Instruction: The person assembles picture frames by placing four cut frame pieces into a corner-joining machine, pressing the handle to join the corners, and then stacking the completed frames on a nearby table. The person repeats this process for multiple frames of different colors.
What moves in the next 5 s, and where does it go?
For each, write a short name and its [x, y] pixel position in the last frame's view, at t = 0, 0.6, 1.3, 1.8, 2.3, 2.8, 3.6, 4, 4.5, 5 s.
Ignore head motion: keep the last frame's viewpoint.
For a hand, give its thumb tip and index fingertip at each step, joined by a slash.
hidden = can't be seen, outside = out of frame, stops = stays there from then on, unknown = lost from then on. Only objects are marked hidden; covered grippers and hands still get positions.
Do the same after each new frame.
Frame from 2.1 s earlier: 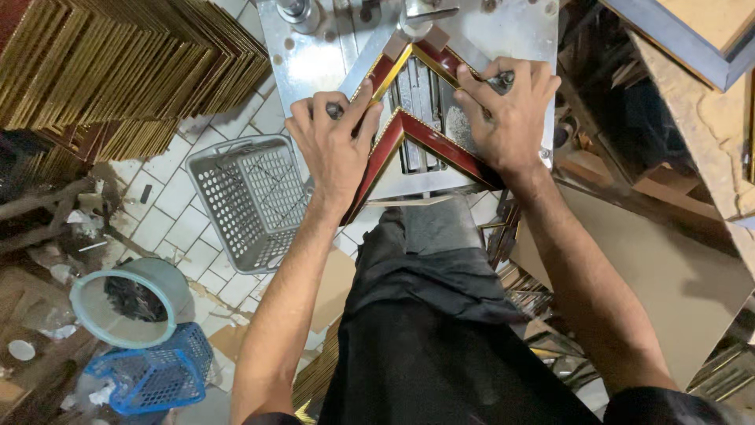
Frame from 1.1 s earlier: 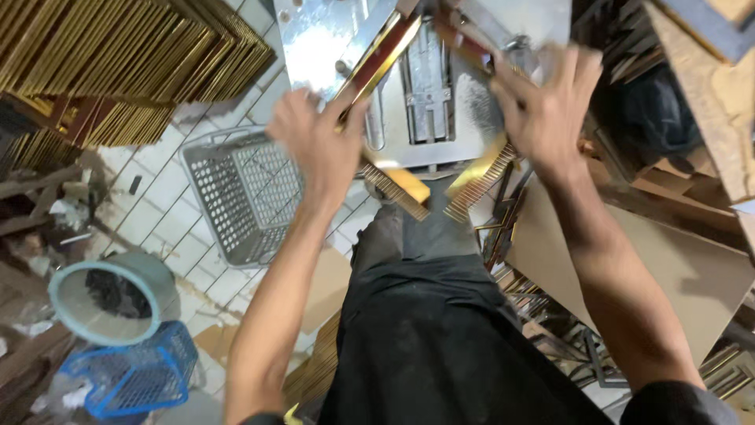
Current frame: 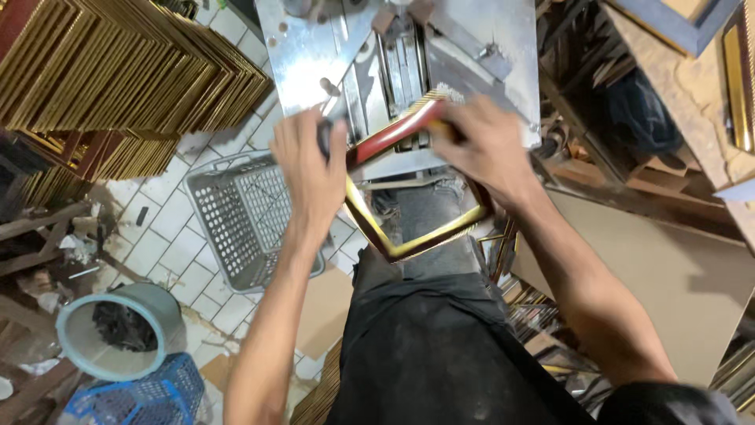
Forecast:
red and gold picture frame with dark back: [419, 177] [412, 121] [588, 136] outside outside outside outside outside outside hidden
dark-backed picture frame: [678, 18] [678, 18] [678, 18] outside outside outside outside hidden hidden hidden
red and gold frame strip: hidden hidden outside outside outside outside outside outside [701, 120] [557, 41]
left hand: [348, 128]/[328, 111] [370, 96]/[358, 84] [328, 212]/[321, 205] outside outside outside outside outside [638, 137]/[665, 129] [536, 69]/[513, 45]
right hand: [432, 138]/[438, 120] [457, 94]/[486, 114] [520, 218]/[542, 189] [725, 29]/[681, 33] [652, 43]/outside [672, 28]/outside outside outside outside outside

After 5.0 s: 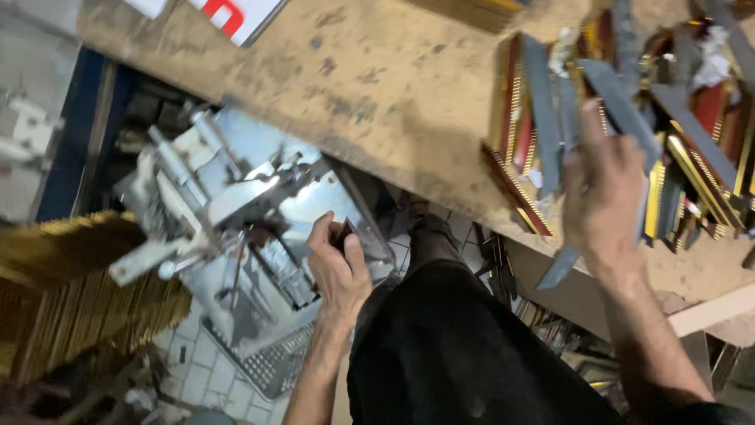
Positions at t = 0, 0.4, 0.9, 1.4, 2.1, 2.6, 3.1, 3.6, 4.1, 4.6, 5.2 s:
red and gold picture frame with dark back: hidden hidden hidden [261, 235] [254, 238] [254, 238] [254, 238] [282, 275] [285, 274] [285, 274] [259, 251]
red and gold frame strip: [342, 234] [255, 289] [249, 256] [248, 257] hidden hidden hidden hidden hidden hidden hidden
red and gold frame strip: [596, 124] [311, 249] [308, 222] [308, 225] hidden hidden hidden hidden hidden hidden hidden
red and gold frame strip: [517, 189] hidden hidden hidden [503, 181] [442, 227] [331, 299] [251, 296] [246, 254] [242, 254] hidden
red and gold frame strip: hidden hidden hidden hidden hidden hidden hidden [325, 261] [301, 214] [293, 218] [313, 218]
left hand: [354, 236]/[337, 220] [281, 294]/[258, 284] [273, 265]/[255, 256] [268, 265]/[255, 258] [307, 283]/[299, 276] [426, 240]/[422, 224] [353, 312]/[334, 301] [266, 310]/[253, 299] [269, 260]/[254, 249] [275, 263]/[261, 250] [268, 282]/[255, 276]
right hand: [577, 166]/[591, 123] [336, 267]/[320, 245] [335, 238]/[319, 226] [325, 236]/[313, 225] [482, 210]/[506, 192] [572, 164]/[609, 129] [393, 217]/[384, 198] [358, 266]/[344, 256] [325, 229]/[315, 217] [309, 232]/[304, 220] [342, 235]/[334, 221]

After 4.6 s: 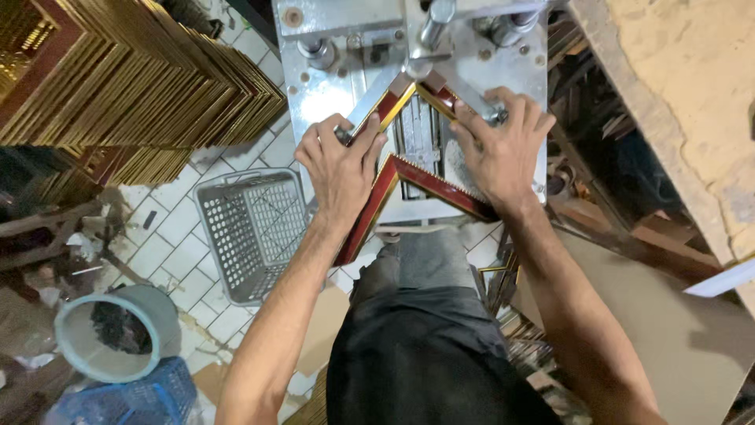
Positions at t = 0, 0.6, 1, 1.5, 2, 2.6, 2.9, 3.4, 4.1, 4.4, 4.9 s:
red and gold picture frame with dark back: [395, 165] [381, 125] [423, 170] [425, 222] [425, 166] [424, 175] [490, 213] outside outside stops
red and gold frame strip: [446, 102] [458, 117] hidden hidden hidden hidden hidden hidden hidden hidden hidden
red and gold frame strip: hidden hidden hidden hidden hidden hidden hidden hidden [730, 118] [720, 114] [393, 139]
red and gold frame strip: hidden hidden hidden hidden hidden hidden hidden hidden outside outside [499, 149]
left hand: [391, 147]/[384, 124] [371, 166]/[359, 153] [387, 144]/[377, 127] [372, 157]/[358, 130] [394, 134]/[380, 121] [385, 153]/[367, 135] [379, 209]/[347, 166] outside [691, 111]/outside [709, 134]/[727, 119] [381, 179]/[373, 163]
right hand: [452, 129]/[460, 110] [479, 153]/[483, 131] [456, 132]/[461, 109] [405, 183]/[402, 167] [481, 153]/[498, 138] [409, 253]/[419, 229] [540, 287]/[541, 262] outside outside outside [513, 192]/[520, 170]

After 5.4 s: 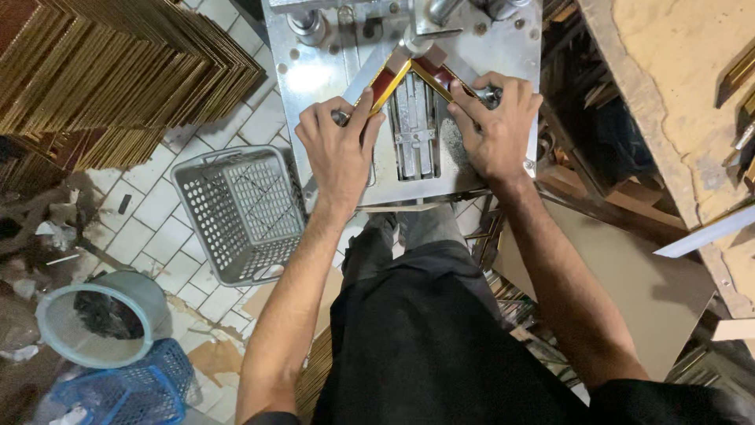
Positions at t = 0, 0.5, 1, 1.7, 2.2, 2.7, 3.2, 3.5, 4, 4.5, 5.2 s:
red and gold picture frame with dark back: hidden [406, 66] [394, 60] [396, 74] [396, 74] [396, 74] [396, 129] [395, 134] [395, 134] [428, 175] [415, 144]
red and gold frame strip: hidden hidden hidden hidden [690, 113] [408, 137] [378, 114] [383, 79] [379, 89] hidden hidden
red and gold frame strip: hidden hidden hidden [698, 234] [692, 276] [494, 136] [452, 141] [448, 81] [445, 87] [454, 105] hidden
left hand: [379, 118]/[367, 92] [372, 124]/[361, 106] [354, 121]/[342, 109] [689, 179]/[747, 174] [717, 207]/[722, 201] [401, 172]/[386, 150] [357, 147]/[352, 131] [377, 120]/[368, 93] [374, 120]/[368, 101] [420, 183]/[428, 157] [377, 120]/[370, 104]
right hand: [451, 108]/[453, 87] [443, 116]/[445, 95] [434, 114]/[429, 93] [674, 246]/[713, 239] [679, 288]/[701, 279] [534, 166]/[538, 139] [470, 165]/[476, 154] [467, 126]/[468, 104] [452, 118]/[453, 97] [448, 138]/[437, 119] [452, 115]/[458, 95]

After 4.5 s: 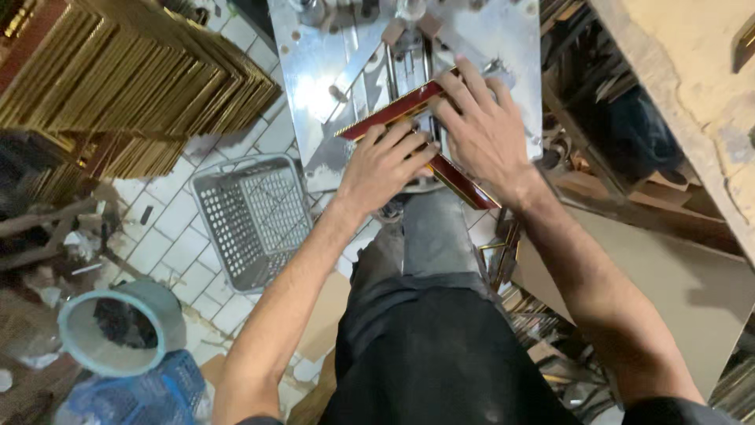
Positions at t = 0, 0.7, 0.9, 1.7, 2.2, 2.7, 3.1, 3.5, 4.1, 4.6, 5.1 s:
red and gold picture frame with dark back: [431, 159] [417, 130] [416, 129] [426, 155] [416, 128] [424, 167] [660, 74] outside outside stops
red and gold frame strip: hidden hidden hidden hidden hidden hidden hidden hidden outside outside [719, 201]
left hand: [424, 170]/[430, 142] [379, 108]/[371, 92] [379, 104]/[370, 89] [387, 163]/[360, 129] [383, 87]/[369, 84] [361, 153]/[321, 131] [570, 68]/[543, 32] outside [734, 129]/outside outside outside
right hand: [450, 123]/[437, 103] [454, 101]/[458, 80] [448, 91]/[456, 68] [483, 131]/[499, 119] [460, 98]/[483, 103] [429, 236]/[427, 213] [687, 165]/[703, 142] outside outside outside [660, 227]/[686, 199]

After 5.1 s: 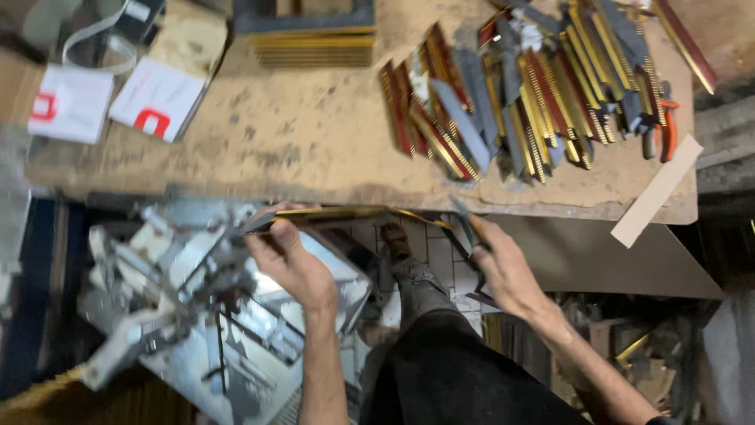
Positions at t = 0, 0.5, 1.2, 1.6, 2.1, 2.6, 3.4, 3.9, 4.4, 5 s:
red and gold frame strip: [283, 217] [241, 345] [217, 329] [221, 327] [234, 337] [232, 341] [228, 347] [256, 382] [272, 367] [265, 357]
red and gold frame strip: [470, 224] [300, 291] [256, 291] [259, 286] [269, 289] [269, 289] [269, 289] [279, 324] [307, 323] [307, 323]
red and gold frame strip: hidden hidden hidden hidden hidden [438, 47] [289, 276] [234, 344] [233, 316] [239, 311]
red and gold frame strip: hidden hidden hidden hidden hidden [528, 169] [391, 237] [292, 323] [268, 273] [269, 278]
left hand: [289, 218]/[296, 206] [282, 333]/[257, 330] [253, 333]/[236, 330] [252, 335]/[236, 330] [257, 343]/[242, 339] [461, 85]/[489, 67] [306, 304]/[281, 298] [240, 377]/[228, 372] [249, 335]/[230, 329] [282, 332]/[258, 316]
right hand: [477, 248]/[473, 218] [342, 288]/[331, 270] [301, 284]/[283, 279] [291, 288]/[280, 279] [339, 234]/[343, 218] [519, 170]/[524, 167] [425, 250]/[412, 234] [327, 315]/[307, 310] [292, 282]/[279, 276] [282, 290]/[279, 278]

